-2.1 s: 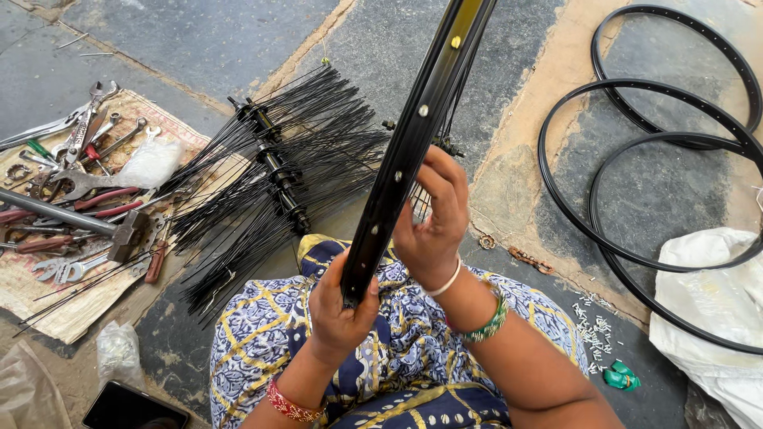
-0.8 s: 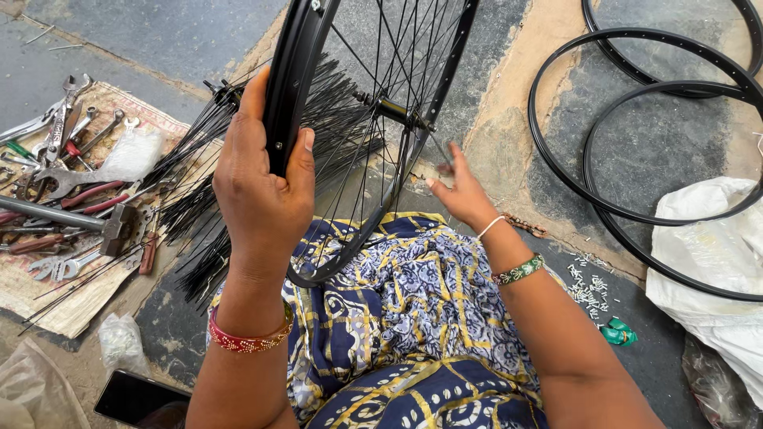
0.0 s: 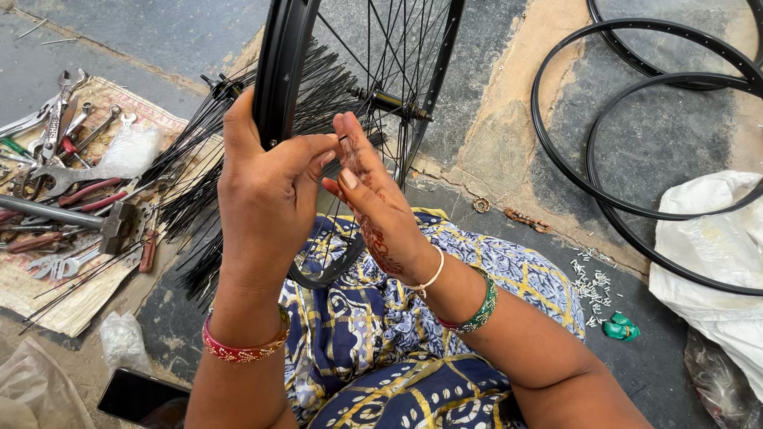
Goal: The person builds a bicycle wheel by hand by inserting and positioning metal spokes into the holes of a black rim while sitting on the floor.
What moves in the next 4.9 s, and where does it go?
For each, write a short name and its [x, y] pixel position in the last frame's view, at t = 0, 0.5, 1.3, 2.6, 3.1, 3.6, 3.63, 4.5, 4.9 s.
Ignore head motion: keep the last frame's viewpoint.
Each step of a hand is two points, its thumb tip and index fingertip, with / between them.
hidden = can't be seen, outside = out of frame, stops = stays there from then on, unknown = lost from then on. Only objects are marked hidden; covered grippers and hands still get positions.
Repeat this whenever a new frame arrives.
black spoked bicycle wheel: [377, 101] [379, 101] [389, 109] [366, 121] [357, 149] [354, 118] [354, 118] [353, 117] [355, 166]
left hand: [324, 150]/[325, 131] [340, 159]/[334, 142] [344, 133]/[337, 122] [335, 193]/[358, 167] [336, 215]/[351, 174] [237, 231]/[247, 205] [239, 237]/[247, 212] [256, 245]/[254, 212] [337, 230]/[356, 202]
right hand: [349, 175]/[353, 120] [375, 158]/[384, 154] [376, 237]/[378, 236] [368, 169]/[361, 152] [382, 259]/[385, 229] [571, 258]/[579, 257] [565, 260]/[577, 257] [635, 213]/[632, 202] [423, 263]/[380, 257]

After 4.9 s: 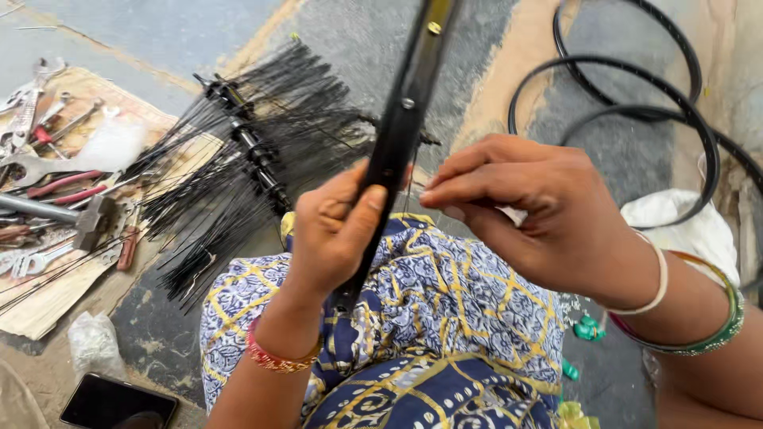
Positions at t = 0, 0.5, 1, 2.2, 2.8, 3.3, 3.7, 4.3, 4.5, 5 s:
black spoked bicycle wheel: [399, 129] [386, 121] [387, 128] [394, 129] [410, 111] stops
small silver spoke nipple: [422, 188] hidden hidden hidden hidden hidden hidden hidden [390, 189] [385, 181]
left hand: [379, 188]/[396, 163] [370, 194]/[382, 168] [374, 207]/[375, 196] [367, 201]/[377, 190] [388, 181]/[380, 169] [388, 190]/[379, 170] [376, 198]/[388, 173] [374, 199]/[389, 177] [374, 196]/[385, 172] [388, 199]/[389, 180]
right hand: [470, 206]/[438, 198] [375, 160]/[315, 125] [337, 201]/[330, 178] [376, 205]/[352, 170] [390, 179]/[379, 166] [387, 177]/[401, 166] [385, 186]/[385, 177] [393, 189]/[377, 173] [378, 187]/[384, 178] [396, 196]/[403, 167]

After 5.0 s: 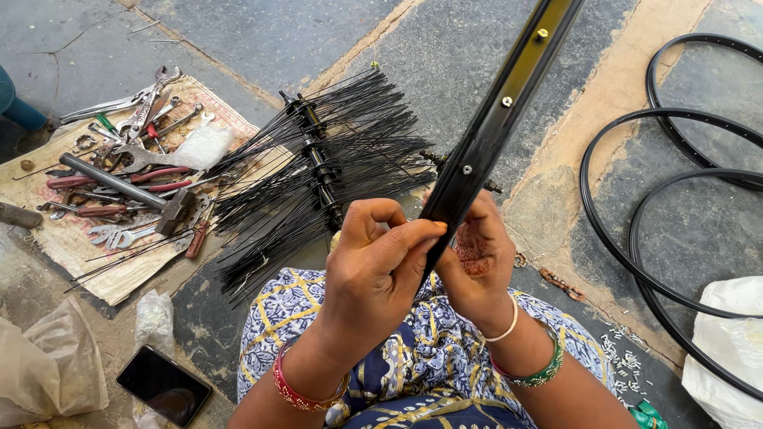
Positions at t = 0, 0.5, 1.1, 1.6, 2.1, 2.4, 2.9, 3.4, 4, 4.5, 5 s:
black spoked bicycle wheel: [465, 167] [454, 161] [447, 163] [445, 159] [444, 149] [455, 149] [457, 149] [456, 160] [457, 165] stops
small silver spoke nipple: [430, 223] [429, 215] [434, 188] [453, 155] hidden hidden hidden [485, 120] stops
left hand: [429, 241]/[433, 224] [358, 271]/[384, 229] [387, 286]/[403, 266] [398, 267]/[412, 245] [364, 249]/[373, 231] [339, 244]/[340, 221] [384, 260]/[392, 240] [423, 252]/[435, 225] [429, 257]/[427, 268] [428, 263]/[428, 243] [426, 259]/[425, 264]
right hand: [437, 239]/[450, 212] [431, 209]/[434, 206] [436, 204]/[437, 180] [448, 159]/[458, 161] [667, 265]/[669, 260] [587, 348]/[591, 345] [598, 322]/[604, 322] [469, 283]/[441, 271] [405, 262]/[393, 238] [389, 271]/[379, 234] [399, 265]/[395, 241]

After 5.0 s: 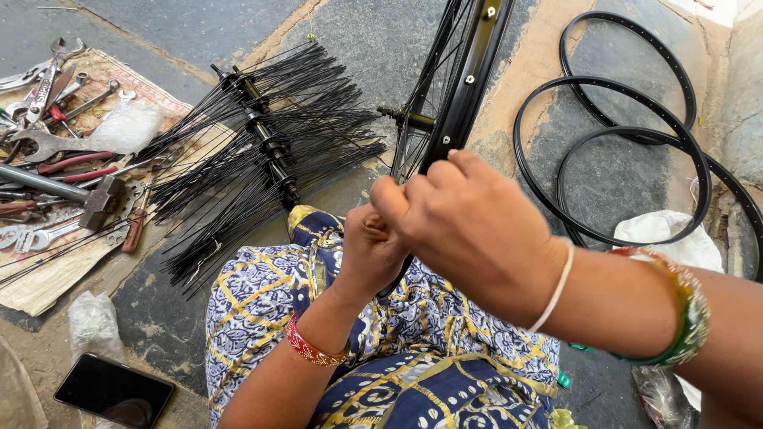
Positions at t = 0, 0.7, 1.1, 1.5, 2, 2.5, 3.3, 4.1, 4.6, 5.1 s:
black spoked bicycle wheel: [439, 124] [437, 124] [436, 125] [434, 125] [432, 123] [419, 122] [432, 109] [433, 95] [458, 106] [469, 103]
small silver spoke nipple: [470, 79] [475, 72] [472, 75] [470, 74] [460, 76] [432, 79] [434, 73] [432, 65] [464, 75] [476, 69]
left hand: [420, 215]/[416, 222] [423, 205]/[427, 209] [426, 216]/[418, 181] [417, 215]/[412, 184] [406, 219]/[400, 195] [387, 218]/[386, 187] [390, 192]/[393, 182] [394, 187]/[383, 173] [400, 190]/[401, 177] [402, 176]/[409, 165]
right hand: [413, 212]/[408, 189] [429, 205]/[381, 160] [395, 223]/[375, 179] [389, 220]/[385, 183] [390, 217]/[389, 188] [372, 222]/[376, 188] [397, 186]/[380, 171] [412, 185]/[396, 164] [500, 78]/[470, 74] outside/[492, 32]

